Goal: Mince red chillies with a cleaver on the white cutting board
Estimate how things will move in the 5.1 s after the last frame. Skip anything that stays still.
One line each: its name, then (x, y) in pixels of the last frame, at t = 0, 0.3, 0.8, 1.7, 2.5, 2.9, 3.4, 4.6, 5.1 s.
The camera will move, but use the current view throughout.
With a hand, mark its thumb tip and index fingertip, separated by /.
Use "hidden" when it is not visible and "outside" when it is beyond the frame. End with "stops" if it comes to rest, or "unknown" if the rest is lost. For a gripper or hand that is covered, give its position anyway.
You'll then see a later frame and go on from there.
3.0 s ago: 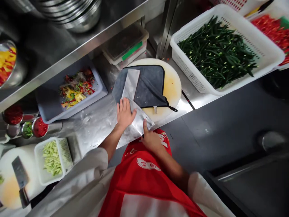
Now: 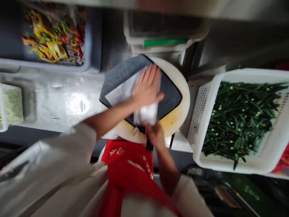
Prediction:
steel cleaver with black handle: (148, 108) (147, 118) (160, 84) (177, 174) (172, 177) (159, 164) (148, 142) (122, 141) (121, 131)
grey rectangular whetstone: (126, 90) (126, 90) (129, 88) (133, 85) (124, 114) stops
left hand: (163, 86)/(163, 61) (165, 87)/(169, 61) (175, 64)/(175, 37) (131, 101)/(119, 86) (178, 212)/(163, 181) (142, 197)/(138, 173) (103, 132)/(102, 126) (106, 115)/(103, 121) (108, 113)/(108, 110)
right hand: (145, 117)/(148, 118) (146, 118)/(149, 119) (152, 103)/(156, 107) (166, 195)/(165, 186) (171, 206)/(173, 198) (156, 197)/(160, 190) (141, 178)/(143, 163) (123, 159)/(133, 144) (122, 157)/(134, 143)

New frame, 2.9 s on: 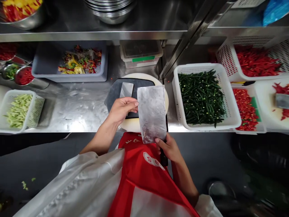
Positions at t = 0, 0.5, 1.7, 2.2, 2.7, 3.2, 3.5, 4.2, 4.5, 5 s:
steel cleaver with black handle: (153, 116) (143, 105) (126, 122) (125, 113) (125, 118) (131, 129) (131, 129) (128, 130) (127, 125) (126, 118)
left hand: (140, 103)/(137, 103) (115, 93)/(114, 95) (113, 102)/(111, 108) (115, 100)/(114, 101) (117, 104)/(115, 96) (125, 113)/(120, 103) (126, 112)/(121, 102) (126, 112)/(121, 102) (124, 110)/(119, 100) (123, 110)/(119, 99)
right hand: (155, 138)/(159, 140) (142, 130)/(143, 123) (128, 135)/(134, 123) (127, 134)/(135, 122) (126, 134)/(135, 122) (130, 140)/(137, 128) (128, 139)/(136, 128) (128, 139)/(135, 128) (127, 137)/(135, 126) (127, 134)/(135, 123)

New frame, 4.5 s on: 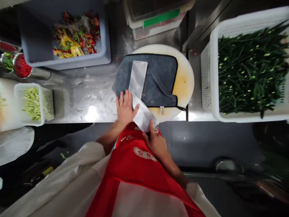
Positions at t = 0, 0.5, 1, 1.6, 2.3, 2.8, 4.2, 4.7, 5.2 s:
steel cleaver with black handle: (143, 116) (141, 107) (138, 105) (138, 93) (136, 91) (140, 115) (146, 91) (144, 94) (145, 93)
left hand: (138, 98)/(130, 85) (137, 97)/(130, 84) (136, 95)/(128, 82) (134, 92)/(127, 79) (132, 90)/(123, 77) (135, 96)/(127, 83) (104, 67)/(119, 73) (105, 88)/(100, 85) (99, 87)/(96, 87)
right hand: (144, 128)/(151, 115) (143, 125)/(151, 112) (142, 124)/(149, 110) (142, 119)/(150, 106) (140, 117)/(149, 105) (141, 123)/(147, 111) (153, 138)/(155, 140) (150, 149)/(152, 155) (152, 149)/(153, 154)

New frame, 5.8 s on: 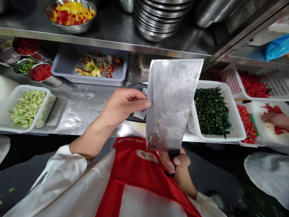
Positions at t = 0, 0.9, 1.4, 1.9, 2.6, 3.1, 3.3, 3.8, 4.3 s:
steel cleaver with black handle: (171, 107) (233, 108) (242, 111) (241, 111) (226, 112) (217, 112) (213, 112) (191, 113) (181, 113)
left hand: (156, 104)/(147, 104) (210, 96)/(201, 89) (221, 100)/(214, 81) (230, 94)/(224, 71) unknown
right hand: (176, 161)/(171, 167) (198, 182)/(196, 184) (198, 186)/(194, 186) (195, 184)/(186, 181) (196, 181)/(193, 185) (195, 179)/(191, 183) (194, 179)/(192, 183) (186, 173)/(178, 172) (180, 165)/(175, 170)

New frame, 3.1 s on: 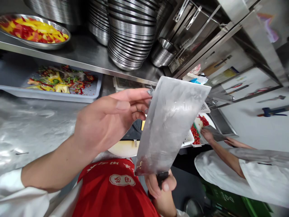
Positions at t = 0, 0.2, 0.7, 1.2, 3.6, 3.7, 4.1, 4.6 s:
steel cleaver with black handle: (169, 127) (167, 127) (155, 128) (148, 129) (128, 123) stops
left hand: (143, 95)/(155, 97) (137, 90)/(148, 95) (138, 92)/(132, 91) (120, 93)/(114, 93) (66, 137)/(69, 142) (65, 138)/(68, 143) (63, 138)/(65, 142) (85, 121)/(101, 127)
right hand: (163, 189)/(161, 195) (163, 189)/(161, 195) (157, 186)/(151, 188) (152, 180)/(149, 186) unknown

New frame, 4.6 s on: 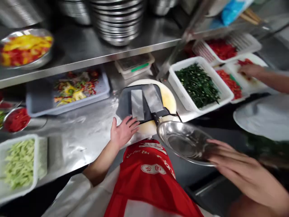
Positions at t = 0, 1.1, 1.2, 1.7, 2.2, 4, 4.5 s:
left hand: (117, 116)/(132, 117) (284, 165)/(280, 168) outside outside outside (285, 44)/(284, 43) (288, 40)/(284, 41)

